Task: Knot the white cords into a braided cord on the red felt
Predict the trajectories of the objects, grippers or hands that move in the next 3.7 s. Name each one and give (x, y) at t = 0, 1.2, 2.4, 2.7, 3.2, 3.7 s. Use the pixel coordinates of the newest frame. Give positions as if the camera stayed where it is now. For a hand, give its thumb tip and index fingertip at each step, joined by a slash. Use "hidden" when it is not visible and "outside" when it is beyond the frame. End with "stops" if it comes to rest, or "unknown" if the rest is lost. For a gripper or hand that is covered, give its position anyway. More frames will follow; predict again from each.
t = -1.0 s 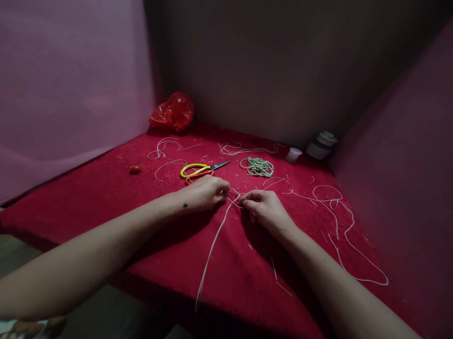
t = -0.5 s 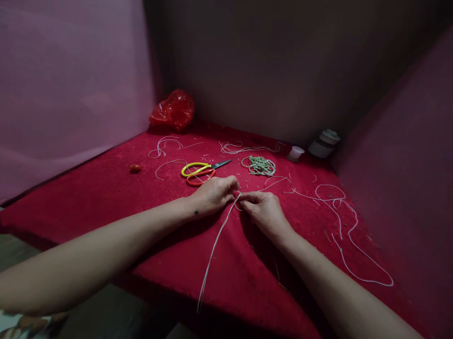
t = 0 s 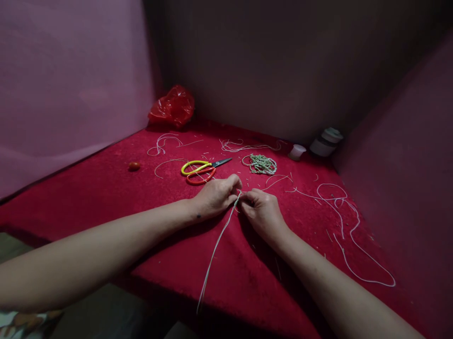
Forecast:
left hand: (238, 196)/(239, 191) (233, 211)/(230, 216) (241, 202)/(231, 207) (236, 198)/(236, 205) (235, 198)/(235, 204) (239, 201)/(236, 208)
right hand: (242, 201)/(237, 203) (285, 175)/(286, 173) (248, 198)/(247, 199) (244, 197)/(245, 202) stops

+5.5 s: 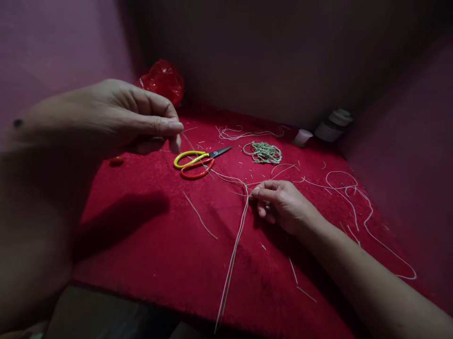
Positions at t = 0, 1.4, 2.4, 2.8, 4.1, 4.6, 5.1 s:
left hand: (191, 133)/(183, 146) (255, 194)/(243, 194) (235, 223)/(230, 231) (245, 223)/(229, 226) (237, 195)/(237, 203) stops
right hand: (251, 193)/(254, 198) (253, 190)/(255, 192) (336, 155)/(354, 150) (335, 156)/(330, 153) (253, 191)/(250, 195) stops

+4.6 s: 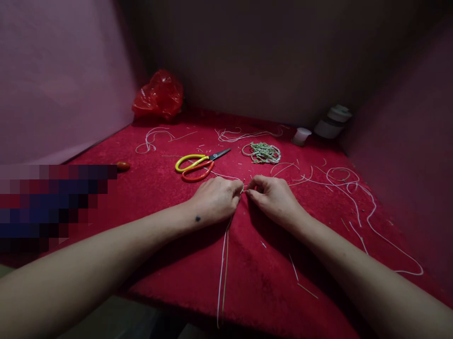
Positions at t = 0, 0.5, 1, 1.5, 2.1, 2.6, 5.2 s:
left hand: (237, 196)/(236, 202) (237, 196)/(236, 201) (237, 196)/(236, 202) (238, 200)/(233, 206) (236, 198)/(232, 206) (241, 201)/(239, 209) (200, 166)/(195, 178)

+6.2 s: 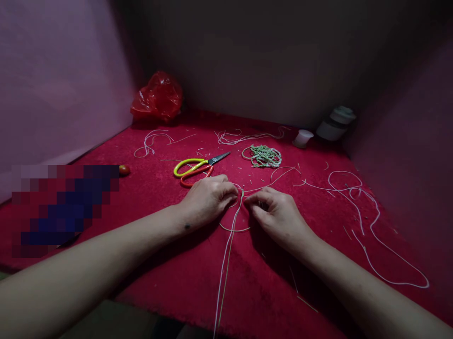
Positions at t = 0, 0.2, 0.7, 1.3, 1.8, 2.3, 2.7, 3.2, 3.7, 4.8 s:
left hand: (235, 196)/(236, 198) (237, 197)/(237, 198) (240, 197)/(238, 197) (241, 225)/(228, 218) (233, 220)/(230, 221) (235, 220)/(231, 223) (246, 216)/(230, 212) (235, 204)/(235, 203) stops
right hand: (256, 206)/(243, 204) (254, 203)/(243, 204) (248, 200)/(243, 204) (285, 176)/(285, 175) (317, 168)/(324, 166) (346, 157)/(345, 163) (266, 190)/(262, 188) (252, 201)/(250, 205) (257, 202)/(254, 206) (252, 204)/(250, 208)

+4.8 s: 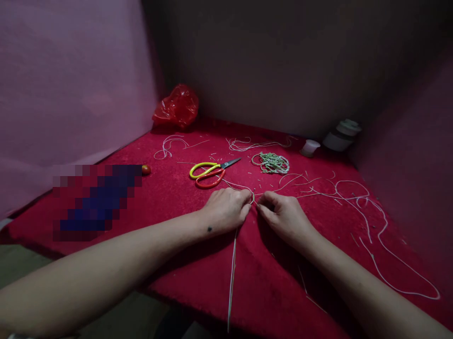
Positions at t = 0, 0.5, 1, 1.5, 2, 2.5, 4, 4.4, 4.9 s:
left hand: (248, 204)/(246, 208) (251, 207)/(250, 212) (250, 214)/(258, 214) (262, 217)/(266, 215) (217, 199)/(216, 202) (195, 158)/(197, 158) (250, 193)/(246, 191) (242, 216)/(239, 218) (238, 214)/(236, 219)
right hand: (261, 206)/(259, 210) (262, 206)/(259, 211) (262, 208)/(259, 212) (256, 201)/(256, 205) (262, 205)/(265, 210) (259, 201)/(266, 207) (259, 202)/(263, 206) (274, 193)/(280, 195) (304, 177)/(312, 179)

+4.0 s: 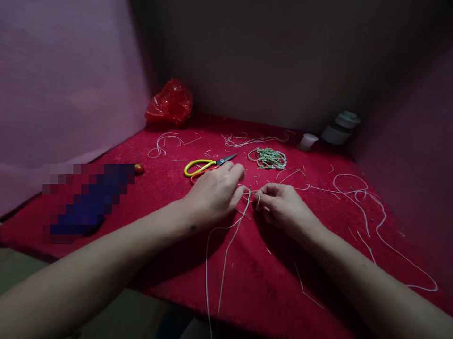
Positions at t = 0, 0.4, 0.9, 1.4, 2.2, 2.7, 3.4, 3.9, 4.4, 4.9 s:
left hand: (245, 190)/(241, 188) (237, 214)/(235, 215) (233, 212)/(231, 217) (227, 214)/(232, 216) (238, 211)/(230, 211) (244, 201)/(244, 205) (248, 202)/(248, 207) (250, 204)/(248, 211) (250, 203)/(248, 208) (251, 203)/(249, 207)
right hand: (254, 199)/(258, 203) (270, 189)/(276, 191) (300, 171)/(308, 173) (377, 153)/(369, 147) (333, 175)/(330, 174) (255, 201)/(254, 203) (252, 199)/(257, 204) (254, 199)/(255, 203) stops

